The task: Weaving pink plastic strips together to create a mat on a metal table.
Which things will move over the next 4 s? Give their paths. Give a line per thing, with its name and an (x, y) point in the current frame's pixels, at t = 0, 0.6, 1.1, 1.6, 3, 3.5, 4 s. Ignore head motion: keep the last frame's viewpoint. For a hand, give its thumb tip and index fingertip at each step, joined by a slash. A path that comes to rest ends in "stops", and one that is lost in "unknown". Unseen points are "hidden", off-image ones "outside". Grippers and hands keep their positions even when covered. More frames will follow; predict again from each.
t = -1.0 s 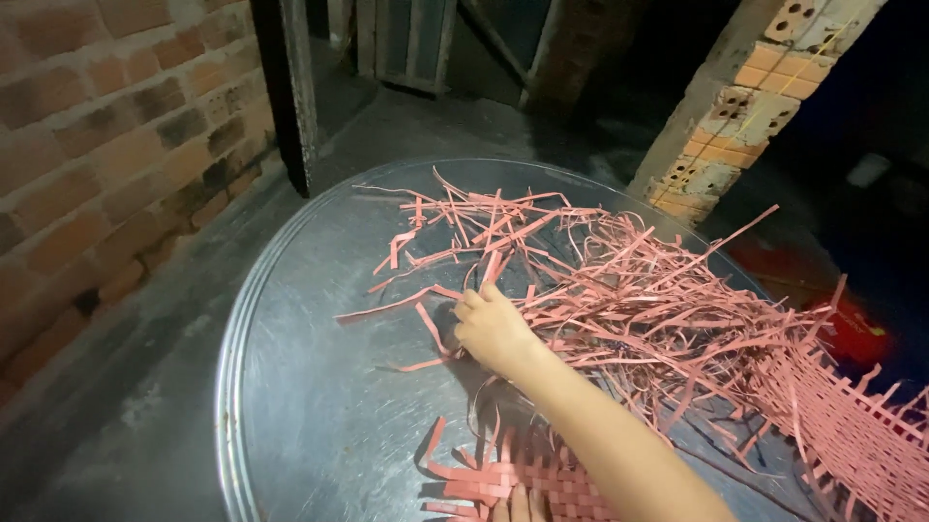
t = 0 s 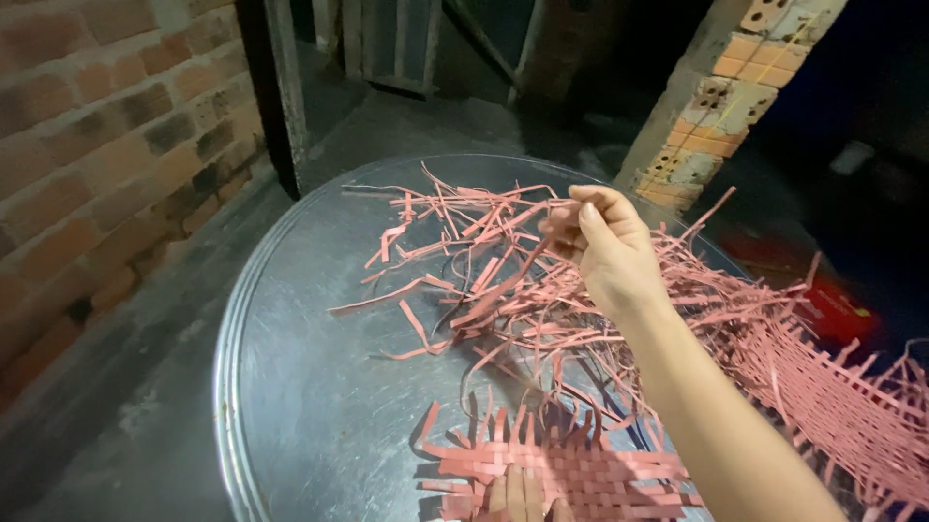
pink plastic strip: (511, 281) (650, 419) (641, 500) (735, 442) outside outside outside
left hand: (560, 496)/(537, 473) outside/(598, 517) outside outside/(592, 498) outside outside outside
right hand: (588, 206)/(575, 198) (731, 339)/(724, 322) (753, 508)/(741, 498) outside/(783, 502) outside outside outside

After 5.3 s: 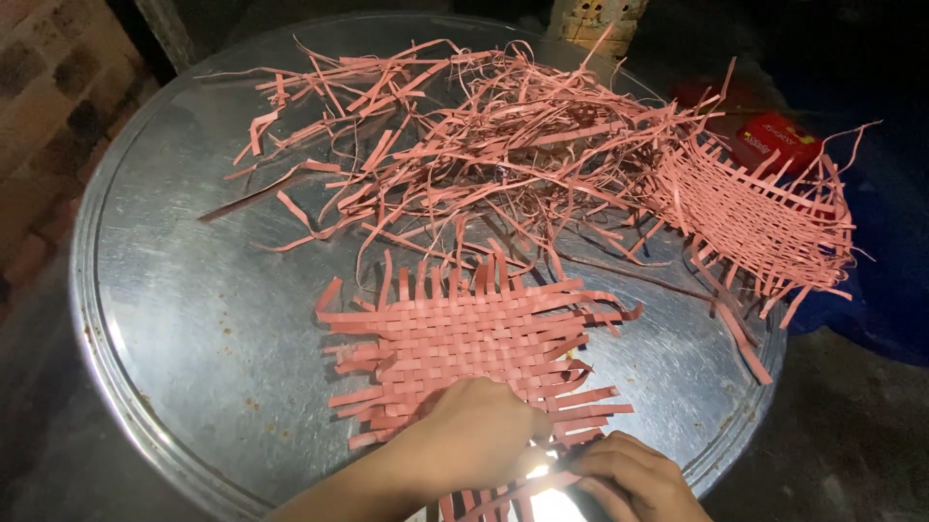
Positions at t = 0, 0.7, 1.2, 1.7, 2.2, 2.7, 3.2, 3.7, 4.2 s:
pink plastic strip: (549, 481) (580, 466) (557, 452) (553, 459) (558, 467) (614, 466) (491, 424) (476, 380) (546, 454)
left hand: (553, 457)/(541, 449) (532, 438)/(519, 453) (538, 450)/(525, 453) (521, 480)/(528, 467) (501, 469)/(487, 481) (512, 445)/(514, 447) (537, 479)/(528, 468) (524, 452)/(491, 465) (545, 452)/(484, 458)
right hand: (579, 479)/(567, 465) (622, 464)/(614, 455) (576, 499)/(551, 452) (576, 476)/(564, 464) (585, 480)/(576, 454) (657, 454)/(642, 450) (576, 440)/(568, 427) (579, 449)/(553, 441) (579, 453)/(552, 447)

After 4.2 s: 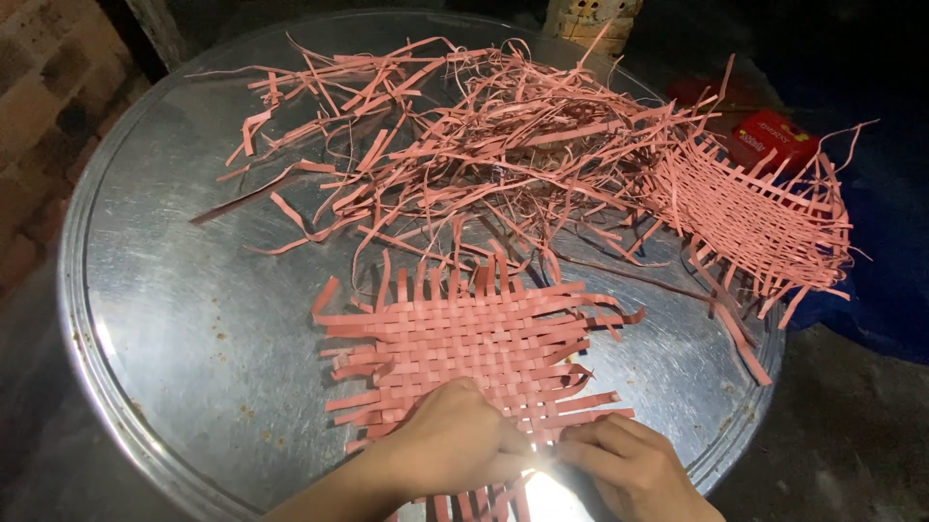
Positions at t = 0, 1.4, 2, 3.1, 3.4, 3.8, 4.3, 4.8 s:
pink plastic strip: (546, 458) (537, 471) (536, 467) (507, 452) (495, 460) (499, 466) (491, 469) (496, 474)
left hand: (545, 457)/(484, 463) (494, 471)/(492, 480) (505, 463)/(498, 469) (491, 461)/(508, 446) (479, 444)/(491, 453) (489, 497)/(488, 494) (494, 508)/outside (498, 505)/(480, 517)
right hand: (579, 457)/(552, 451) (579, 488)/(561, 467) (567, 482)/(550, 464) (513, 486)/(502, 478) (514, 491)/(508, 476) (510, 482)/(514, 472) (517, 497)/(514, 466) (523, 506)/(511, 471)

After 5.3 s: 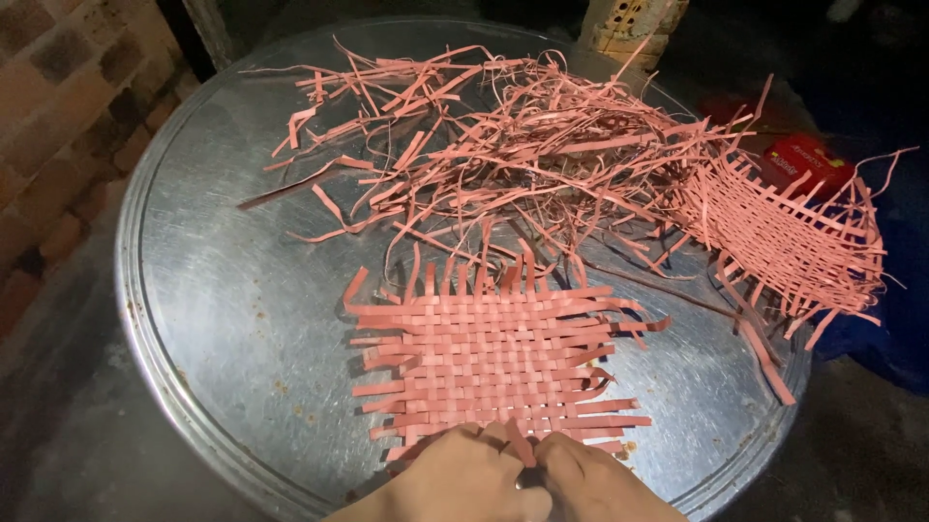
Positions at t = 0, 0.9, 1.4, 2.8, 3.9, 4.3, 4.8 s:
pink plastic strip: (523, 449) (508, 451) (518, 457) (496, 450) (478, 444) (488, 460) (493, 452)
left hand: (510, 508)/(498, 504) (522, 454)/(505, 464) (516, 479)/(514, 472) (476, 436)/(509, 414) (450, 433)/(465, 439) (475, 512)/(471, 502) (467, 489)/(465, 487)
right hand: (538, 507)/(532, 467) (527, 516)/(525, 469) (538, 508)/(539, 485) (493, 495)/(492, 479) (511, 470)/(497, 462) (503, 469)/(497, 464) (492, 467)/(496, 465)

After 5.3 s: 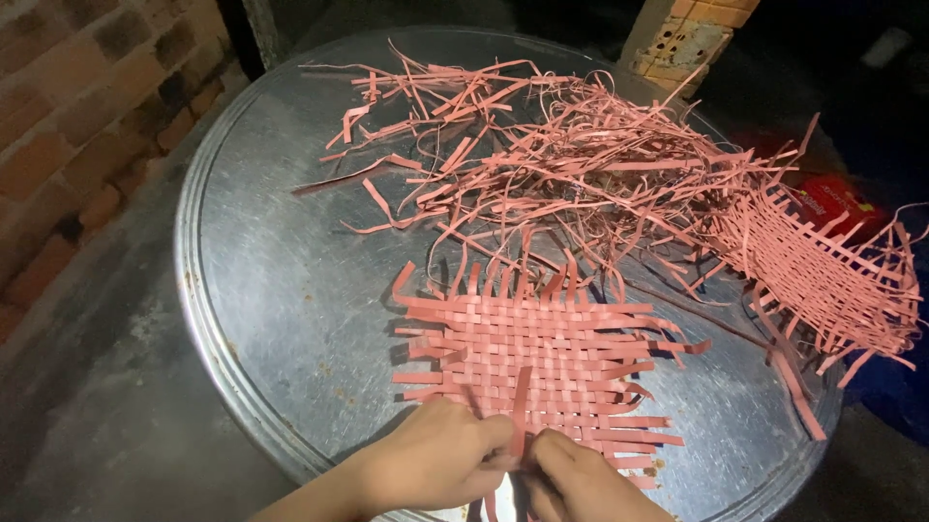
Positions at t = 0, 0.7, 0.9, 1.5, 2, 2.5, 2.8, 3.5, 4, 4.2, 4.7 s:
pink plastic strip: (520, 421) (512, 479) (512, 482) (545, 487) (563, 497) (569, 500) (571, 495) (566, 494) (560, 486) stops
left hand: (503, 463)/(483, 459) (492, 495)/(482, 479) (481, 477)/(486, 468) (479, 486)/(488, 476) (477, 486)/(487, 478) (472, 486)/(482, 483) (472, 486)/(483, 484) (472, 486)/(482, 483) (477, 483)/(495, 483) (477, 488)/(502, 481) (489, 498)/(500, 489)
right hand: (546, 481)/(532, 473) (537, 483)/(519, 470) (528, 457)/(513, 467) (580, 481)/(563, 461) (590, 509)/(577, 484) (604, 519)/(591, 484) (612, 515)/(598, 470) (610, 515)/(588, 488) (602, 498)/(576, 473) (596, 493)/(575, 466) (605, 491)/(581, 478)

